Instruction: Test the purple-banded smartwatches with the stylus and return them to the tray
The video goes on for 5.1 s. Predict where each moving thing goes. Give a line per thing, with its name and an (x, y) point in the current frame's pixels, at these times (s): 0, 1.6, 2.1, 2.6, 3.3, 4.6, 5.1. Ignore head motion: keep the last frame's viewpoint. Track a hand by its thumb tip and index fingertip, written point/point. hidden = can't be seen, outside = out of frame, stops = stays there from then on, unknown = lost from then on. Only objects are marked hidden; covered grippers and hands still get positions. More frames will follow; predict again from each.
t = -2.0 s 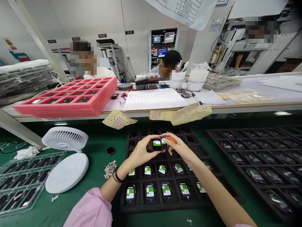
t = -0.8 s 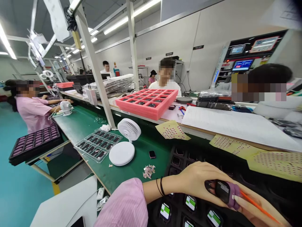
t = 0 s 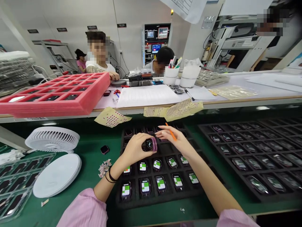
purple smartwatch: (151, 144) (147, 150) (147, 150) (147, 150) (146, 153) (160, 144) (160, 143)
orange stylus: (171, 132) (174, 150) (174, 150) (174, 150) (170, 156) (208, 140) (208, 146)

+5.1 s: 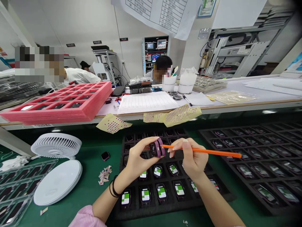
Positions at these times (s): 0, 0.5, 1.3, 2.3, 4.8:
purple smartwatch: (158, 148) (158, 149) (154, 143) (155, 141) (170, 157)
orange stylus: (202, 151) (200, 154) (166, 145) (173, 140) (159, 164)
left hand: (160, 155)/(158, 139) (159, 156)/(159, 140) (153, 148)/(154, 136) (155, 149)/(150, 140) unknown
right hand: (181, 142)/(172, 151) (179, 146)/(170, 154) (152, 148)/(165, 145) (161, 135)/(170, 142) unknown

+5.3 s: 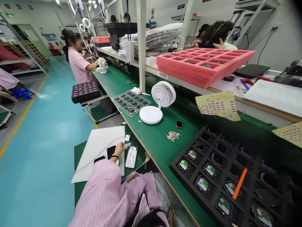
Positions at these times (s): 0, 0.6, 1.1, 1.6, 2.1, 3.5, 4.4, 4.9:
coiled white cable: (126, 145) (150, 128) (244, 196) (243, 194) (262, 202) (256, 202) (252, 201) (270, 210)
left hand: (127, 145)/(125, 144) (143, 129)/(145, 129) (233, 186)/(234, 180) (239, 187)/(231, 175) (240, 190)/(240, 189) (245, 196)/(235, 193) (228, 185)/(223, 189) (230, 181)/(231, 177)

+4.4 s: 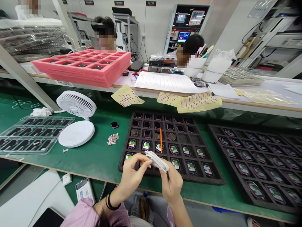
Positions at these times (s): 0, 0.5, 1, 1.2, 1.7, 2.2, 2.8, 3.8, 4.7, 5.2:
coiled white cable: (157, 161) (166, 157) (158, 156) (157, 157) (156, 157) (156, 157) (155, 164) (154, 164) (152, 163) (167, 159)
left hand: (148, 160)/(148, 165) (148, 156)/(148, 152) (149, 156)/(153, 154) (150, 154)/(153, 155) (151, 155)/(150, 158) (151, 158)/(151, 158) (149, 167)/(150, 167) (153, 164)/(148, 167) (147, 163)/(147, 167) (123, 146)/(124, 149)
right hand: (162, 169)/(158, 161) (172, 159)/(164, 158) (161, 163)/(157, 155) (160, 164)/(156, 153) (156, 164)/(156, 163) (160, 164)/(158, 162) (161, 172)/(157, 169) (156, 171)/(154, 173) (154, 172)/(151, 173) (170, 162)/(164, 154)

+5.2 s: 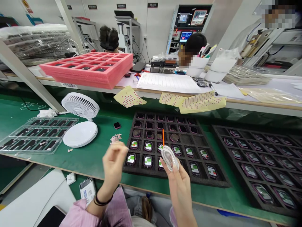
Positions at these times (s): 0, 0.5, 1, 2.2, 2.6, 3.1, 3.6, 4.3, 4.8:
coiled white cable: (170, 158) (159, 155) (160, 154) (162, 155) (162, 155) (161, 155) (161, 161) (159, 164) (159, 163)
left hand: (125, 145)/(127, 148) (153, 158)/(154, 154) (153, 155)/(156, 151) (158, 158)/(159, 157) (156, 156)/(158, 156) (157, 157)/(155, 154) (153, 160)/(154, 161) (153, 169)/(152, 173) (153, 166)/(152, 169)
right hand: (173, 161)/(167, 153) (165, 157)/(158, 154) (163, 158)/(158, 153) (166, 158)/(160, 153) (167, 156)/(161, 151) (165, 156)/(159, 153) (161, 158)/(155, 158) (158, 160)/(156, 166) (159, 159)/(156, 164)

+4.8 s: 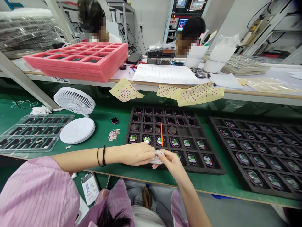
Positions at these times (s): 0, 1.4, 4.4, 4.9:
coiled white cable: (158, 157) (159, 158) (163, 156) (157, 166)
right hand: (157, 153)/(155, 158) (156, 159)/(157, 160) (163, 171)/(159, 163) (165, 164)/(165, 162)

